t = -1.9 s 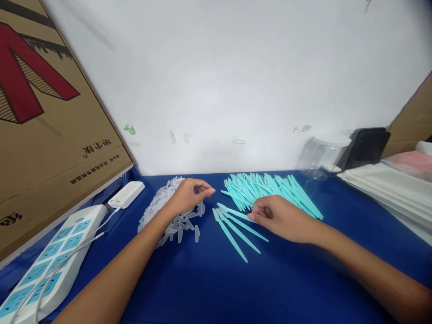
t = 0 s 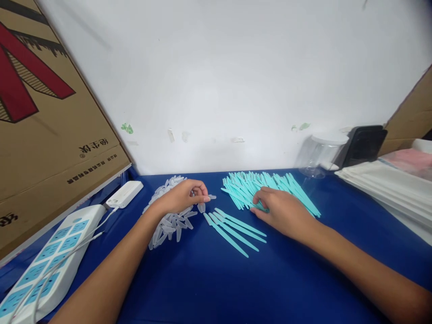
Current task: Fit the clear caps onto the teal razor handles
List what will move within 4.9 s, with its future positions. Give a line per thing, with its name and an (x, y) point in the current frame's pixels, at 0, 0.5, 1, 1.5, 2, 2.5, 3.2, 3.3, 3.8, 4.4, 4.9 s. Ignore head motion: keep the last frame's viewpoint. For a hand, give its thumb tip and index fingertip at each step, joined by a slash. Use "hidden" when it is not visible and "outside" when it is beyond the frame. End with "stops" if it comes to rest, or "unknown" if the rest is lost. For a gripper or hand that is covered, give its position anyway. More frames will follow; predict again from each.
teal razor with clear cap: (226, 236) (226, 236) (226, 236) (226, 236) (226, 236) (226, 236) (227, 236) (230, 237) (231, 241) (233, 251) (233, 251)
teal razor with clear cap: (234, 233) (234, 233) (234, 233) (234, 233) (234, 233) (234, 233) (233, 232) (234, 233) (236, 236) (235, 246) (235, 246)
teal razor with clear cap: (240, 228) (240, 228) (240, 228) (240, 228) (240, 228) (240, 228) (237, 226) (237, 227) (239, 231) (238, 242) (238, 242)
teal razor with clear cap: (241, 223) (241, 223) (241, 223) (241, 223) (241, 223) (241, 223) (239, 222) (240, 223) (239, 227) (239, 236) (239, 236)
teal razor handle: hidden (240, 198) (239, 191) (237, 194) (238, 196) (240, 210) (241, 215) (241, 216) (239, 221) (239, 231) (239, 231)
clear plastic cap: (211, 197) (211, 191) (207, 185) (214, 191) (216, 193) (221, 203) (221, 209) (221, 210) (218, 216) (216, 226) (216, 226)
left hand: (212, 200)/(207, 201) (211, 190)/(209, 192) (208, 184)/(206, 186) (214, 189)/(213, 191) (215, 191)/(214, 193) (222, 200)/(221, 202) (221, 237)/(228, 211) (223, 237)/(229, 211) (225, 245)/(229, 220) (219, 209)/(215, 204) (205, 214)/(203, 207)
right hand: (256, 207)/(258, 206) (255, 199)/(258, 203) (255, 192)/(259, 198) (251, 194)/(255, 201) (251, 197)/(256, 204) (249, 212)/(264, 222) (240, 236)/(244, 216) (240, 242)/(244, 217) (248, 242)/(248, 227) (245, 212)/(253, 215) (257, 205)/(261, 205)

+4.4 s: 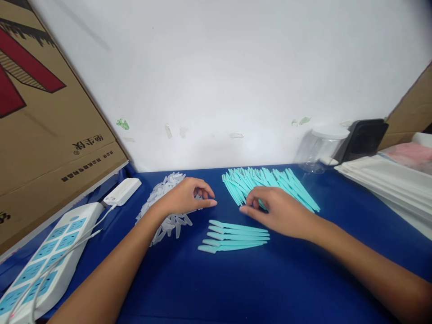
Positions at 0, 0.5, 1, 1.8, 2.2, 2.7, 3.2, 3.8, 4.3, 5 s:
teal razor handle: hidden hidden hidden (250, 187) (250, 189) (248, 183) (243, 182) (240, 183) (236, 186) (237, 188)
teal razor handle: hidden hidden hidden (253, 184) (253, 186) (250, 182) (249, 179) (246, 181) (243, 183) (243, 184)
clear plastic cap: hidden hidden (201, 198) (206, 200) (209, 202) (208, 181) (208, 177) (207, 178) (212, 181) (217, 185)
left hand: (218, 205)/(215, 200) (205, 210)/(203, 203) (205, 206)/(204, 195) (207, 201)/(202, 199) (214, 202)/(210, 200) (212, 182)/(216, 179) (209, 175)/(208, 171) (208, 172)/(206, 177) (210, 174)/(208, 181) (216, 179)/(213, 187)
right hand: (245, 208)/(253, 211) (257, 201)/(261, 201) (258, 196)/(261, 200) (262, 186)/(264, 191) (260, 188)/(261, 196) (260, 184)/(265, 193) (257, 182)/(263, 195) (254, 183)/(261, 195) (252, 185)/(259, 197) (252, 187)/(257, 198)

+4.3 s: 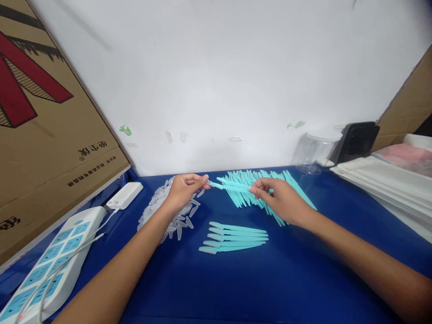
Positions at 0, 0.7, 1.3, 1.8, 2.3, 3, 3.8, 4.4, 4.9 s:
teal razor handle: (235, 188) (236, 190) (236, 214) (235, 220) (235, 220) (235, 220) (235, 220) (235, 220) (236, 225)
teal razor handle: (242, 185) (241, 186) (240, 208) (242, 198) (242, 194) (239, 196) (239, 209) (238, 214) (238, 219)
clear plastic cap: (212, 184) (216, 188) (216, 216) (215, 218) (215, 218) (215, 218) (215, 218) (215, 218) (215, 223)
clear plastic cap: hidden hidden (202, 192) (203, 194) (212, 189) (219, 194) (220, 209) (219, 214) (219, 218)
left hand: (209, 177)/(208, 184) (215, 181)/(213, 189) (206, 193)/(201, 192) (204, 194)/(200, 195) (210, 186)/(209, 190) (219, 191)/(218, 193) (223, 207)/(222, 209) (222, 211)/(220, 213) (224, 215)/(220, 218)
right hand: (250, 187)/(257, 199) (250, 189)/(256, 200) (248, 207)/(258, 217) (250, 198)/(254, 206) (251, 193)/(255, 201) (249, 196)/(252, 204) (246, 208)/(250, 214) (247, 209)/(250, 214) (246, 214)/(253, 222)

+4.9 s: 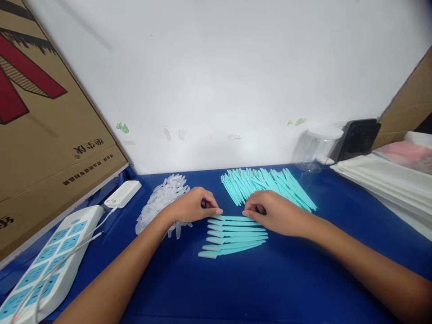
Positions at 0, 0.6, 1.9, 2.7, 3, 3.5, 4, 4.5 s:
teal razor handle: hidden hidden hidden (259, 192) (256, 188) (248, 184) stops
clear plastic cap: hidden hidden (206, 189) (207, 191) (206, 192) (207, 194) (212, 189) (216, 187)
left hand: (223, 213)/(219, 216) (208, 193)/(205, 194) (208, 193)/(206, 191) (209, 192)/(206, 193) (210, 191)/(205, 193) (211, 193)/(209, 193) (215, 187)/(212, 189) (217, 188)/(216, 185)
right hand: (245, 213)/(252, 221) (253, 195)/(254, 201) (264, 190)/(272, 193) (266, 198)/(273, 201) (262, 192)/(268, 196) (256, 183)/(262, 188) (250, 181)/(260, 186) (253, 179)/(259, 186)

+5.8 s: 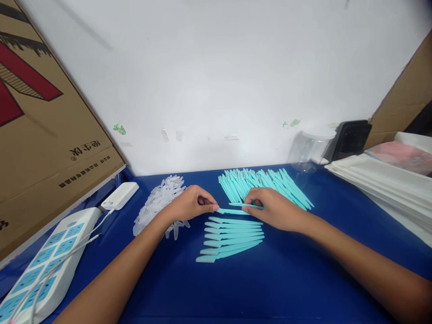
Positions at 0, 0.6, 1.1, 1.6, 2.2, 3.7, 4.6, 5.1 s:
teal razor handle: (251, 206) (253, 194) (252, 192) (249, 190) (241, 195) stops
clear plastic cap: hidden hidden (191, 199) (206, 192) (215, 194) (223, 196) (225, 192) (225, 192)
left hand: (220, 208)/(219, 210) (201, 193)/(198, 192) (194, 202)/(189, 198) (208, 191)/(207, 194) (214, 192)/(217, 193) (221, 196)/(218, 191) (228, 201)/(232, 199) (228, 201)/(232, 201)
right hand: (243, 208)/(248, 212) (244, 195)/(248, 204) (244, 190)/(256, 203) (246, 193)/(240, 193) (242, 197)/(239, 199) (241, 194)/(237, 201) (240, 193)/(233, 192) (238, 195)/(232, 194)

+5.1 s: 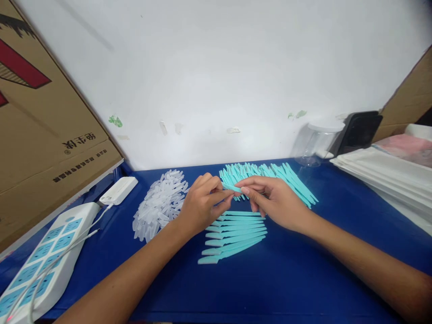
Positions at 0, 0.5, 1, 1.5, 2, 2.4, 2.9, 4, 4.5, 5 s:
teal razor handle: (243, 191) (242, 195) (243, 182) (245, 181) (246, 181) (246, 181) (246, 182) (246, 181) (241, 199) (238, 211)
clear plastic cap: (227, 186) (229, 190) (229, 172) (230, 167) (231, 168) (231, 168) (231, 168) (231, 168) (224, 195) (219, 211)
left hand: (231, 195)/(234, 195) (232, 196)/(230, 200) (224, 189)/(225, 189) (242, 201)/(244, 196) (239, 203)/(244, 200) (238, 203)/(244, 200) (238, 202)/(243, 200) (237, 203)/(241, 200) (192, 170)/(190, 171) (194, 189)/(189, 190)
right hand: (241, 190)/(234, 188) (238, 193)/(231, 191) (245, 181)/(241, 181) (244, 191)/(244, 190) (242, 196)/(247, 196) (243, 198)/(247, 197) (242, 198)/(245, 198) (241, 196)/(244, 198) (241, 198)/(240, 205) (241, 203)/(241, 209)

